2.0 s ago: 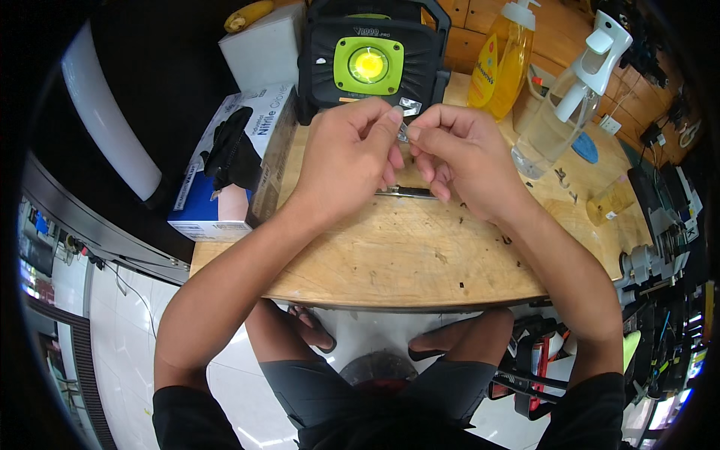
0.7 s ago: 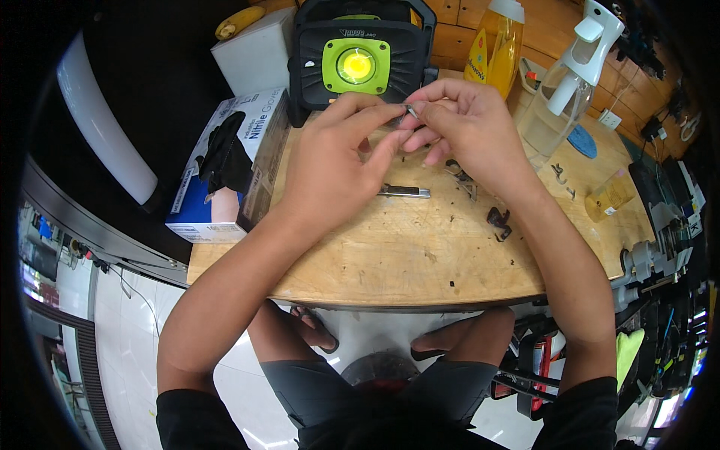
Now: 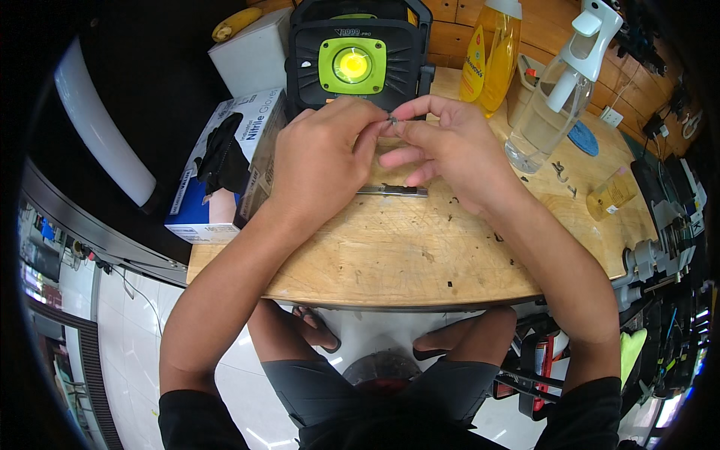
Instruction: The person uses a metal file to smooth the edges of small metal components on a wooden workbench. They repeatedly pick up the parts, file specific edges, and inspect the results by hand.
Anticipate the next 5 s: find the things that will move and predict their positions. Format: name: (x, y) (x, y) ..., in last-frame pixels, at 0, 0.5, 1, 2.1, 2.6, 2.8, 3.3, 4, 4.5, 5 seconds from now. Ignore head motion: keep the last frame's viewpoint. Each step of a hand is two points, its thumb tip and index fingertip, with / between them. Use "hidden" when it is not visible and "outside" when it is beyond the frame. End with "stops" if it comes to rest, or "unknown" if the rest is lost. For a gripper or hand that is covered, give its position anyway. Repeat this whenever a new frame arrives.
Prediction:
small chrome metal piece: (391, 120) (396, 123) (398, 138) (414, 106) (414, 106) (414, 104) (422, 94) (418, 97) (419, 92) (438, 74)
left hand: (374, 130)/(380, 116) (373, 146)/(380, 131) (380, 158)/(374, 151) (411, 151)/(396, 143) (396, 140)/(370, 160) (405, 148)/(371, 170) (438, 231)/(429, 211) (425, 210)/(413, 210) (434, 214)/(420, 206) (458, 187)/(448, 191)
right hand: (399, 122)/(396, 120) (403, 126)/(401, 117) (404, 137)/(400, 116) (433, 97)/(416, 94) (435, 98)/(416, 96) (437, 94)/(418, 92) (444, 84)/(423, 84) (441, 86)/(420, 85) (441, 79)/(418, 78) (464, 78)/(436, 62)

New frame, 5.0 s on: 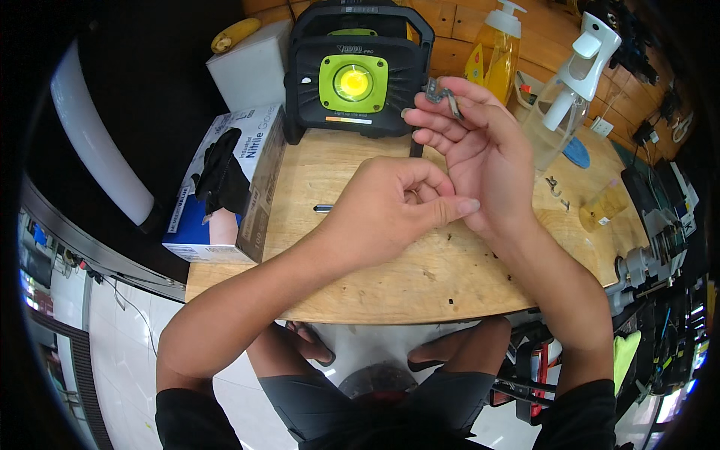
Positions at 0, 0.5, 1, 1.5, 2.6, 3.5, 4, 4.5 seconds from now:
small chrome metal piece: (443, 96) (452, 98) (456, 99) (419, 116) (381, 125) (355, 185) (338, 225) (345, 228)
slim metal utility knife: (323, 208) (323, 208) (323, 208) (323, 208) (323, 208) (373, 209) (400, 186) (412, 196)
left hand: (460, 207)/(449, 210) (433, 200)/(418, 222) (449, 206)/(444, 213) (431, 218)/(421, 210) (360, 96)/(381, 110) (344, 192)/(341, 182) (321, 227)/(323, 218) (325, 232)/(327, 223)
right hand: (469, 100)/(441, 83) (480, 102)/(449, 85) (481, 105)/(454, 85) (443, 106)/(421, 96) (391, 157)/(393, 171) (404, 212)/(401, 194) (424, 188)/(410, 175) (444, 199)/(434, 183)

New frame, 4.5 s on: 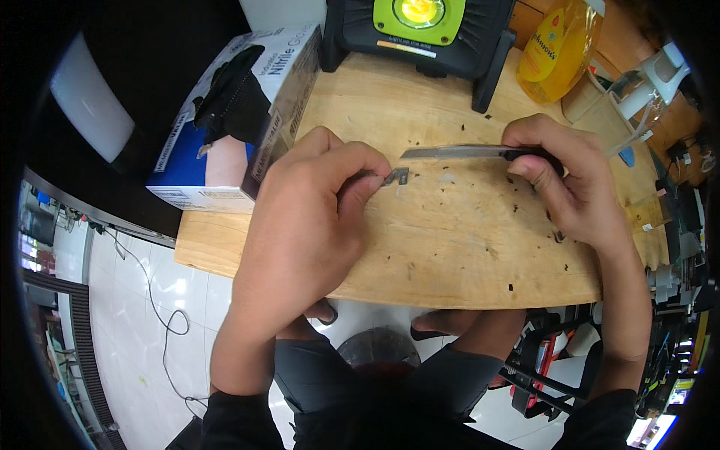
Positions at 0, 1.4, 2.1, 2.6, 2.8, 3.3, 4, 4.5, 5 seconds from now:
slim metal utility knife: (486, 152) (476, 166) (480, 167) (483, 164) (483, 164) (482, 163) (464, 168) (473, 173) (460, 165)
left hand: (363, 181)/(368, 169) (365, 180)/(380, 171) stops
right hand: (518, 163)/(510, 142) (516, 172)/(511, 163) (516, 175)/(510, 162) (519, 172)/(515, 160) (519, 172)/(515, 160) (518, 171)/(514, 162) (499, 173)/(495, 162) (503, 176)/(484, 161) (489, 165)/(485, 162)

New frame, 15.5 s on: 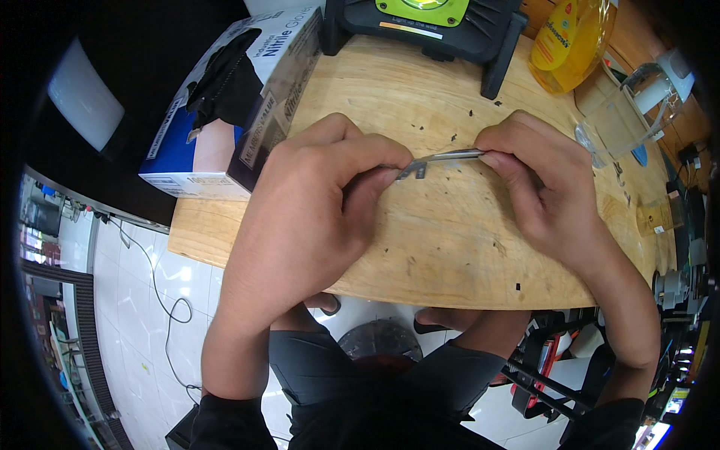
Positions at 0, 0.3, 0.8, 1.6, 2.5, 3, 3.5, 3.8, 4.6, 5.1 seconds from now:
right hand: (493, 158)/(487, 147) (488, 160)/(484, 148) (507, 178)/(487, 156) (499, 165)/(490, 148) (505, 166)/(494, 151) (501, 167)/(491, 152) (503, 161)/(495, 149) (502, 163)/(492, 149) (503, 164)/(494, 150) (502, 174)/(489, 155)

